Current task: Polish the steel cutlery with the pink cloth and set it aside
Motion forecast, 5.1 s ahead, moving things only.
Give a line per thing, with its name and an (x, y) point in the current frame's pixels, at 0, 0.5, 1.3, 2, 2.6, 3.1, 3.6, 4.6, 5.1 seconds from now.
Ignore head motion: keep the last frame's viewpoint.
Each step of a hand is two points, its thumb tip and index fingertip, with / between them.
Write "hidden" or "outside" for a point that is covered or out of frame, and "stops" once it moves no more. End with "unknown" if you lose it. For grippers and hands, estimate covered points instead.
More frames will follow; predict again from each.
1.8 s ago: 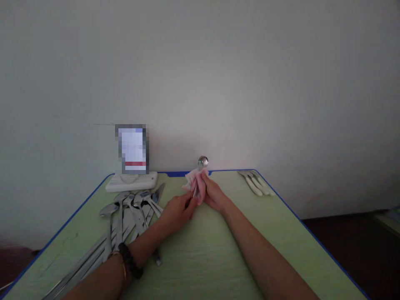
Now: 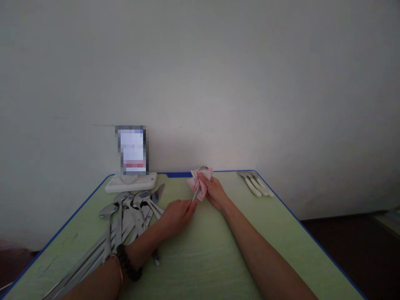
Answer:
pink cloth: (200, 182) (207, 175) (212, 174) (200, 181) (202, 176) (201, 171) (200, 177) (208, 175) (205, 177)
left hand: (196, 202)/(191, 215) (196, 202)/(196, 215) (196, 206)/(193, 215) (194, 201)/(195, 210) (197, 199)/(200, 210) (196, 196)/(200, 203) (195, 200)/(200, 207) stops
right hand: (200, 174)/(197, 178) (208, 170)/(204, 174) (215, 167)/(209, 182) (202, 172)/(197, 180) (207, 169)/(198, 175) (212, 167)/(205, 170) (201, 175)/(199, 182) (206, 170)/(204, 173) (204, 171)/(201, 176)

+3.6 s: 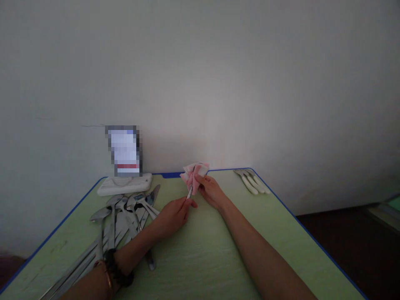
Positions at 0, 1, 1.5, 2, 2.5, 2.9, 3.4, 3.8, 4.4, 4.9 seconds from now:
pink cloth: (194, 177) (203, 174) (200, 176) (198, 176) (201, 172) (196, 174) (190, 180) (193, 177) (199, 176) (194, 172)
left hand: (190, 200)/(195, 207) (190, 204)/(194, 211) (189, 203)/(195, 209) (185, 189)/(186, 206) (187, 190)/(183, 200) (187, 190)/(188, 196) (189, 194)/(189, 202) (190, 196)/(191, 203) (191, 198)/(191, 206) (191, 200)/(189, 207)
right hand: (195, 174)/(194, 182) (201, 170)/(199, 172) (199, 170)/(196, 175) (198, 172)/(195, 171) (206, 172)/(203, 168) (205, 171)/(202, 170) (191, 178)/(189, 178) (197, 171)/(194, 172) (200, 169)/(205, 167) (195, 174)/(193, 164)

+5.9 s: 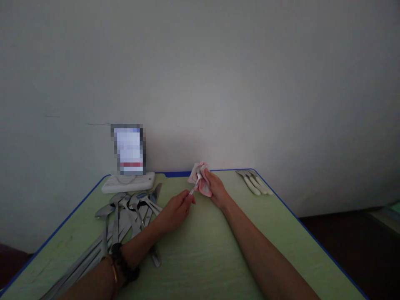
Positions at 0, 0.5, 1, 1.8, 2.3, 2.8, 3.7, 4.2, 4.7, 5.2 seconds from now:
pink cloth: (201, 178) (205, 181) (202, 182) (193, 186) (193, 184) (201, 179) (198, 181) (206, 178) (210, 180) (202, 178)
left hand: (193, 195)/(194, 203) (195, 196)/(194, 206) (193, 195)/(194, 204) (192, 194)/(196, 195) (191, 193)/(195, 196) (193, 195)/(195, 205) (193, 194)/(194, 204) (195, 198)/(195, 209) (195, 200)/(195, 210) (194, 196)/(195, 207)
right hand: (204, 168)/(197, 172) (208, 165)/(199, 168) (206, 168)/(199, 175) (192, 180)/(193, 188) (196, 174)/(193, 186) (208, 166)/(198, 173) (205, 168)/(197, 175) (211, 165)/(205, 170) (211, 165)/(205, 173) (209, 166)/(202, 169)

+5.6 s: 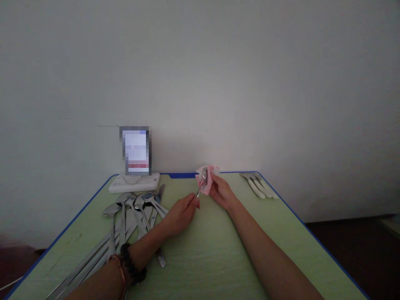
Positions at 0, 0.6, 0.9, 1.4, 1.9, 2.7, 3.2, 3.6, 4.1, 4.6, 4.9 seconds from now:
left hand: (197, 198)/(198, 208) (198, 198)/(198, 208) (198, 200)/(197, 209) (198, 198)/(198, 209) (200, 197)/(199, 209) (199, 200)/(200, 197) (201, 202)/(202, 198) stops
right hand: (210, 172)/(206, 172) (212, 170)/(208, 170) (212, 172)/(209, 171) (211, 170)/(206, 173) (220, 164)/(211, 171) (214, 169)/(205, 169) (205, 177)/(202, 174) stops

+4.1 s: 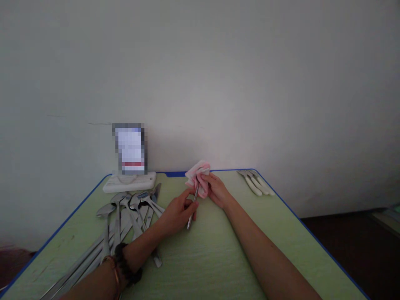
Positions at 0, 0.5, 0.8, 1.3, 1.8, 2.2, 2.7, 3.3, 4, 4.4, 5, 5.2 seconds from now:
steel spoon: (196, 197) (195, 198) (195, 198) (195, 198) (195, 198) (195, 199) (195, 199) (195, 199) (195, 199) (195, 199) (195, 190) (193, 189)
left hand: (199, 202)/(200, 198) (199, 202)/(200, 199) (199, 203)/(201, 199) (200, 203)/(201, 200) (199, 203)/(200, 203) (199, 204)/(201, 203) (199, 204)/(201, 204) (200, 204)/(200, 205) (200, 204)/(200, 205) (201, 203)/(200, 206) (197, 197)/(199, 203) (195, 195)/(197, 200)

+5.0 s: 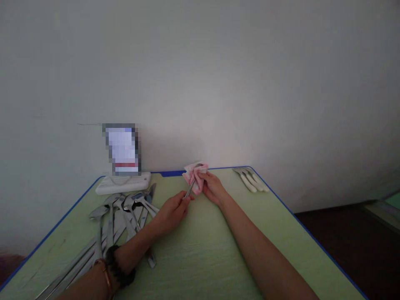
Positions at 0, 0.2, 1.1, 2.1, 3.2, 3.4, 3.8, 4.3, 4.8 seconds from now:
right hand: (198, 174)/(197, 171) (198, 174)/(196, 172) (197, 170)/(194, 173) (195, 168)/(191, 174) (197, 170)/(198, 171) (204, 166)/(202, 169) (200, 167)/(199, 170) (197, 171)/(198, 171) (196, 169)/(194, 170)

